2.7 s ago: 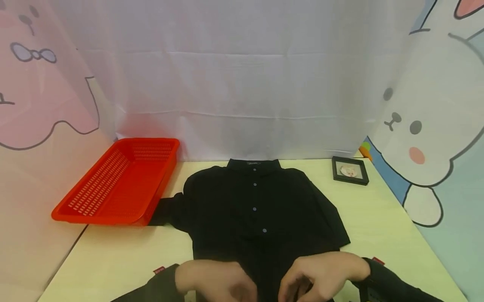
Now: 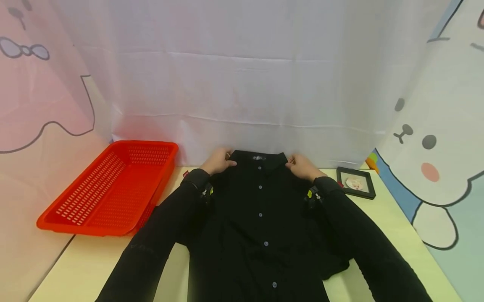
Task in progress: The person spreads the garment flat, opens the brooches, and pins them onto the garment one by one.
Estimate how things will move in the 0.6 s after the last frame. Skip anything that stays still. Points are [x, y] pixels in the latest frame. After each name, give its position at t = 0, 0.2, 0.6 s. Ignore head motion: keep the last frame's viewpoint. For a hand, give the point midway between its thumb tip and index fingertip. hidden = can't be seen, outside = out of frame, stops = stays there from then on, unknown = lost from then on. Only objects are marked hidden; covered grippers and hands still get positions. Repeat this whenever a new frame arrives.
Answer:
black button-up shirt: [265, 235] [267, 228] [267, 219]
left hand: [234, 161] [234, 141] [235, 139]
right hand: [288, 166] [294, 147] [296, 144]

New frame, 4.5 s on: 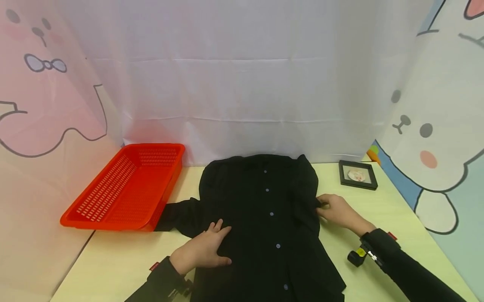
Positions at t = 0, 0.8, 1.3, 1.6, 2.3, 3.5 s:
left hand: [231, 244] [229, 243] [229, 243] [230, 243] [246, 207] [239, 188]
right hand: [315, 206] [364, 186] [415, 178] [402, 187] [394, 216] [290, 164]

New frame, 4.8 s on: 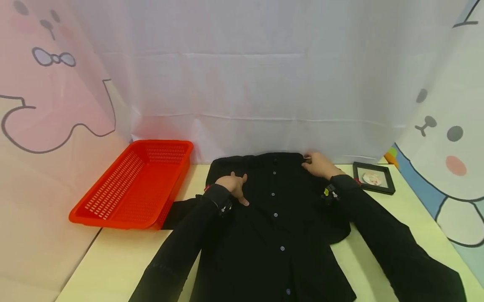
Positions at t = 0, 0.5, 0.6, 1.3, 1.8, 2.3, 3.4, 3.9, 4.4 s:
left hand: [247, 189] [246, 188] [246, 189] [336, 234] [306, 224] [313, 220] [306, 216] [323, 227] [345, 237]
right hand: [304, 160] [377, 204] [391, 217] [399, 243] [433, 209] [437, 233] [437, 275] unknown

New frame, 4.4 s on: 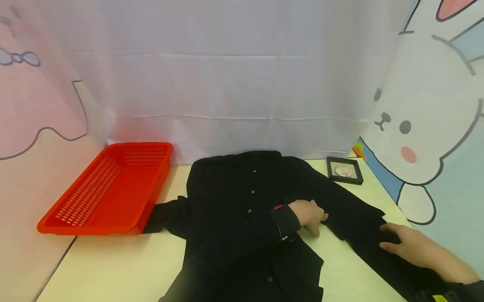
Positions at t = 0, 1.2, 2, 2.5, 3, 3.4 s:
left hand: [322, 226] [230, 209] unknown
right hand: [373, 235] [374, 233] [310, 264] unknown

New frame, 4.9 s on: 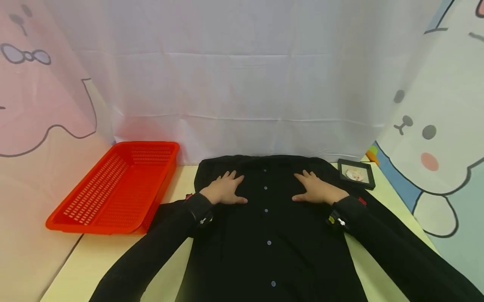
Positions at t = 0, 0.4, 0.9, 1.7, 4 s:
left hand: [245, 190] [241, 236] [240, 250] [184, 214] [117, 268]
right hand: [293, 188] [299, 234] [304, 247] [306, 249] unknown

